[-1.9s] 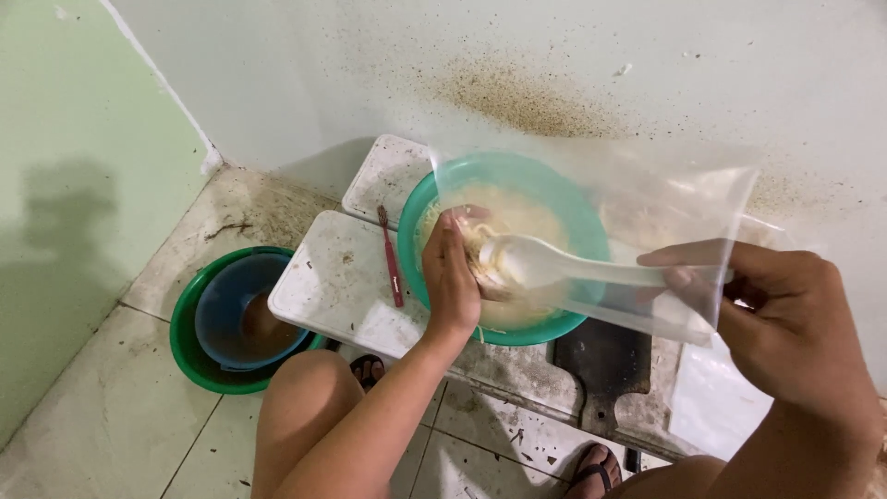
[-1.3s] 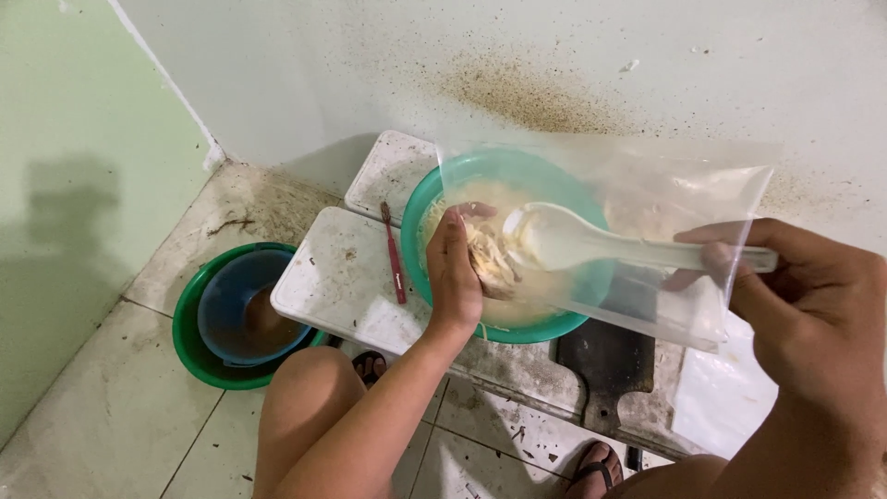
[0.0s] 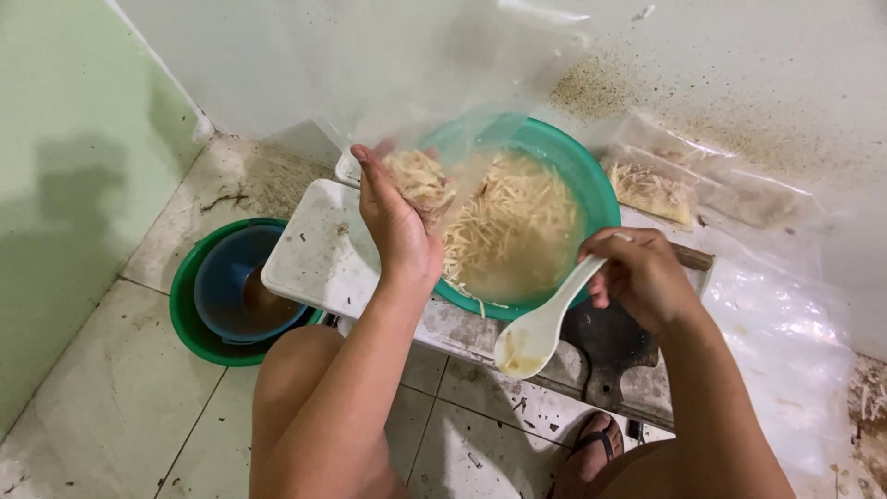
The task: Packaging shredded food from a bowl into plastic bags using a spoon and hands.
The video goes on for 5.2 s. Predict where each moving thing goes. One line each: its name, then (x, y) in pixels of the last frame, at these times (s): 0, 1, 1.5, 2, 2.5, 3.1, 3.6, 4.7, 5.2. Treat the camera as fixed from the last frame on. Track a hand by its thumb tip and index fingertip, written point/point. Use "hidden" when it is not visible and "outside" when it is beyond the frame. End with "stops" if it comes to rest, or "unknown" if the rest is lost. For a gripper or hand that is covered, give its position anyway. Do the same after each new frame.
white plastic spoon: (552, 313) (517, 258) (539, 251) (533, 243) (504, 252) (583, 216) (621, 192) (566, 190) (520, 245)
clear plastic bag with shredded food: (441, 97) (424, 112) (426, 120) (425, 132) (415, 138) (416, 137) (446, 124) (427, 132) (442, 129)
left hand: (357, 149)/(387, 133) (349, 146)/(361, 135) (356, 148)/(371, 138) (353, 163)/(385, 134) (346, 164)/(371, 137) (356, 159)/(392, 133) (427, 161)/(396, 137) (376, 172)/(418, 164) (375, 156)/(428, 145)
right hand: (596, 247)/(583, 251) (575, 228)/(558, 237) (585, 220)/(572, 240) (588, 223)/(579, 232) (540, 233)/(534, 246) (615, 203)/(613, 209) (656, 187)/(653, 194) (607, 217)/(593, 204) (565, 244)/(559, 260)

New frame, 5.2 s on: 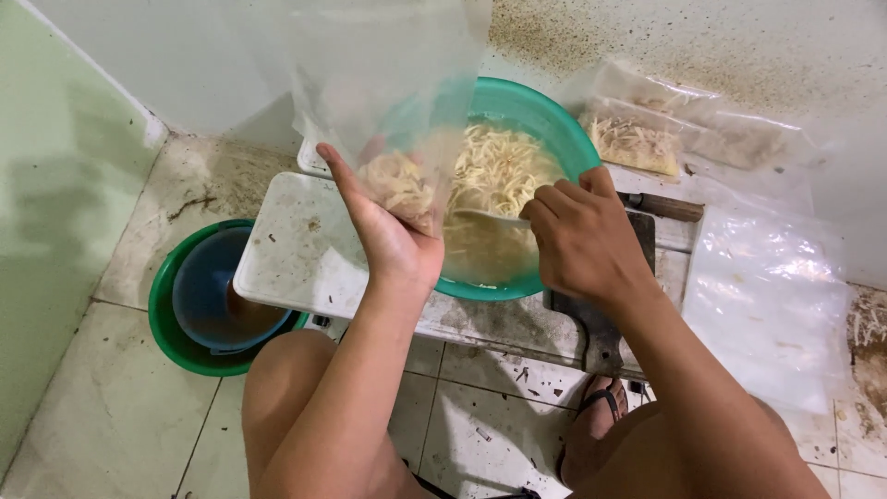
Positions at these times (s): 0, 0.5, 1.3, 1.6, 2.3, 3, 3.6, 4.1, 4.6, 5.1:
white plastic spoon: (499, 219) (538, 188) (519, 230) (531, 188) (551, 159) (530, 227) (560, 207) (561, 225) (536, 232) (552, 218)
clear plastic bag with shredded food: (392, 100) (382, 111) (221, 91) (265, 85) (273, 86) (269, 102) (300, 113) (299, 117) (302, 114) (328, 117)
left hand: (316, 140)/(381, 120) (305, 151)/(334, 127) (228, 138)/(297, 132) (280, 146)/(347, 148) (304, 154)/(363, 153) (296, 159)/(360, 154) (296, 159)/(357, 150) (308, 161)/(357, 144) (314, 157)/(365, 143) (308, 164)/(363, 149)
right hand: (546, 213)/(542, 231) (571, 181)/(574, 184) (534, 230)/(559, 221) (557, 199)/(572, 191) (568, 174)/(577, 171) (546, 221)/(561, 222) (595, 201)/(604, 200) (585, 213)/(591, 212) (557, 226)/(566, 226) (583, 209)/(589, 214)

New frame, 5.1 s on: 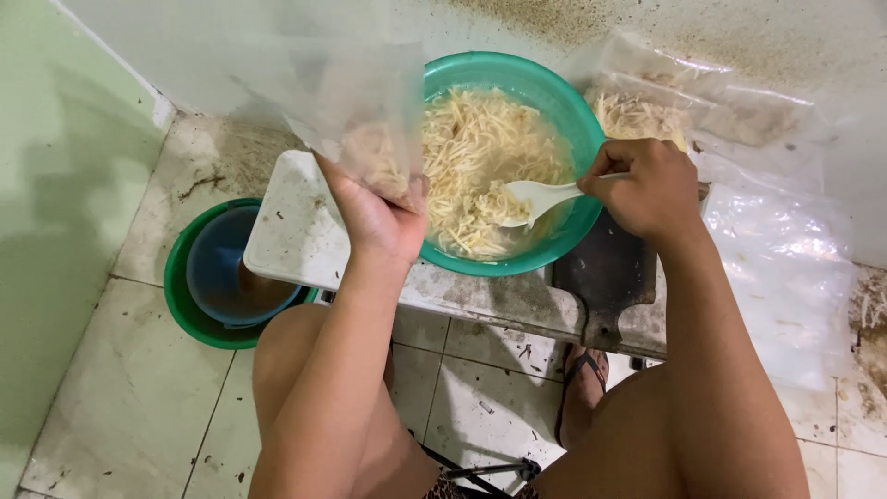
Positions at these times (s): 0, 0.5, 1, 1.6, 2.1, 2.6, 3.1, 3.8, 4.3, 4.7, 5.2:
white plastic spoon: (557, 194) (571, 168) (532, 167) (528, 161) (561, 168) (565, 199) (547, 201) (559, 188) (541, 216) stops
clear plastic bag with shredded food: (333, 91) (341, 93) (350, 101) (323, 76) (318, 87) (361, 102) (372, 108) (375, 110) stops
left hand: (313, 139)/(368, 125) (319, 135)/(370, 122) (327, 141)/(378, 132) (317, 130)/(373, 125) (313, 140)/(370, 113) (320, 146)/(369, 112) (322, 142)/(370, 109) (327, 144)/(375, 109) stops
right hand: (588, 185)/(594, 190) (596, 170)/(603, 176) (552, 166)/(555, 174) (561, 162)/(550, 171) (593, 160)/(597, 166) (577, 188)/(598, 182) (593, 156)/(586, 168) (630, 134)/(614, 150) (594, 159)/(582, 172) (593, 163)/(580, 179) (599, 155)/(586, 168)

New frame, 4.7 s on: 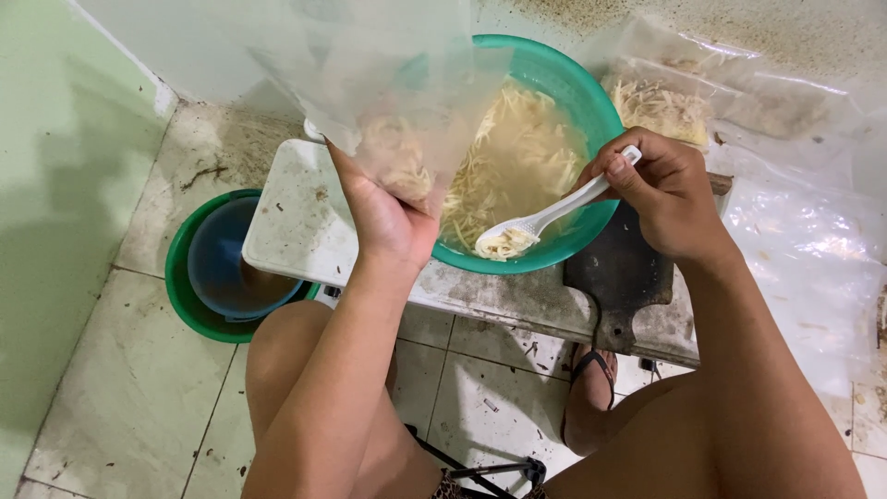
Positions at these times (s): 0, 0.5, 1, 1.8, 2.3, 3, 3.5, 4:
white plastic spoon: (552, 212) (554, 208) (558, 178) (573, 176) (566, 192) (576, 200) (560, 199) (570, 177)
right hand: (608, 153)/(594, 170) (615, 144)/(600, 158) (639, 122)/(620, 140) (639, 128)/(628, 142) (623, 139)/(613, 156) (642, 130)/(626, 153) (622, 133)/(610, 156) (644, 123)/(628, 144)

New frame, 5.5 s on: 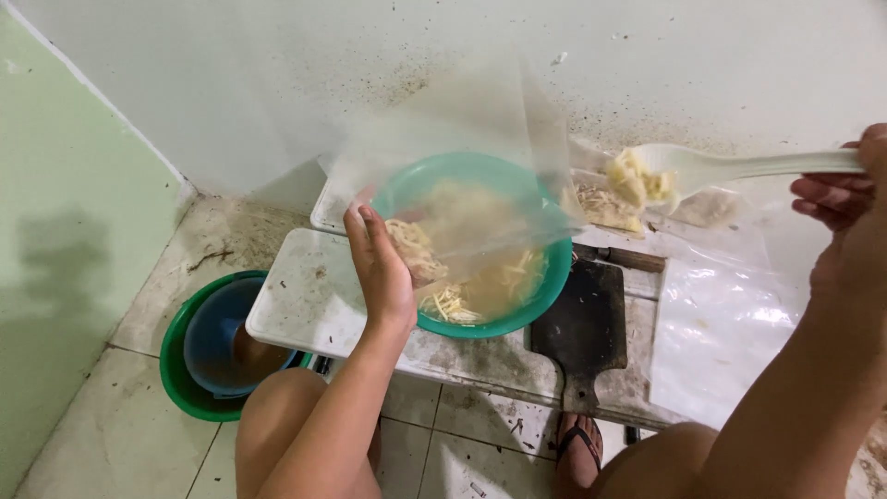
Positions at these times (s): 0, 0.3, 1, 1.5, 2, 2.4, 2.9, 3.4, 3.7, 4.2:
white plastic spoon: (728, 169) (761, 169) (541, 214) (498, 246) (498, 246) (505, 241) (501, 242) (525, 232) (507, 245) (544, 234)
clear plastic bag with shredded food: (457, 180) (491, 202) (537, 239) (541, 243) (539, 242) (542, 242) (539, 243) (528, 234) (527, 232) (522, 225)
left hand: (364, 213)/(348, 203) (398, 222)/(397, 195) (412, 248)/(436, 231) (423, 245)/(446, 240) (422, 245)/(431, 228) (423, 245)/(427, 231) (423, 246)/(424, 232) (418, 245)/(420, 232) (411, 243)/(421, 226) (408, 242)/(409, 228)
right hand: (869, 143)/(850, 146) outside (608, 186)/(612, 182) (555, 254)/(560, 235) (562, 255)/(563, 238) (561, 244)/(564, 232) (559, 250)/(563, 234) (585, 244)/(599, 216) (577, 256)/(581, 230) (620, 232)/(621, 218)

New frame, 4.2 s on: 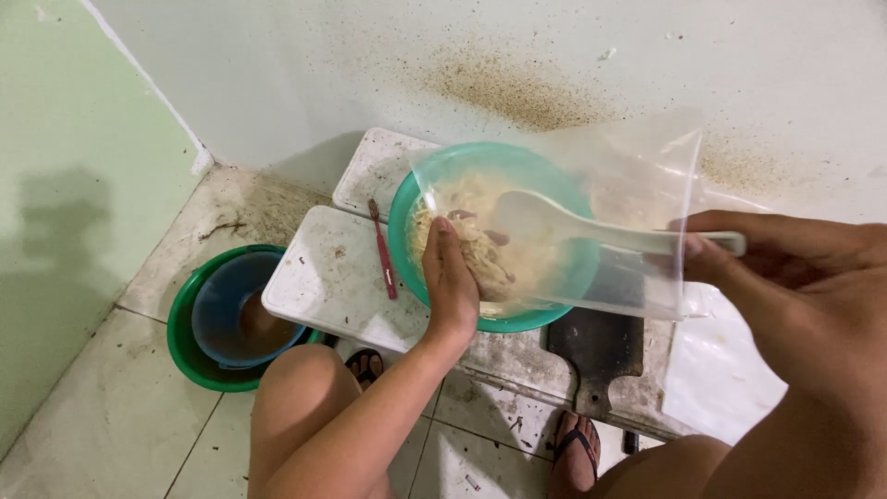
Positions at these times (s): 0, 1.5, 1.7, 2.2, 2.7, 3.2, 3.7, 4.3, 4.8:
white plastic spoon: (596, 231) (615, 232) (627, 223) (585, 221) (566, 223) (551, 241) (537, 239) (554, 237) (571, 217)
clear plastic bag with shredded food: (559, 222) (551, 215) (553, 214) (555, 216) (557, 219) (563, 223) (572, 235) (559, 229) (448, 158)
left hand: (442, 228)/(439, 215) (437, 228)/(434, 213) (436, 228)/(433, 213) (438, 228)/(435, 215) (441, 228)/(437, 214) (439, 228)/(435, 214) (437, 225)/(470, 241) (428, 220)/(469, 213) (349, 198)/(388, 189)
right hand: (681, 235)/(682, 221) (704, 220)/(705, 210) (725, 211)/(724, 202) (660, 222)/(673, 199) (637, 242)/(652, 217) (612, 258)/(622, 237) (599, 266)/(595, 247) (644, 266)/(633, 250) unknown

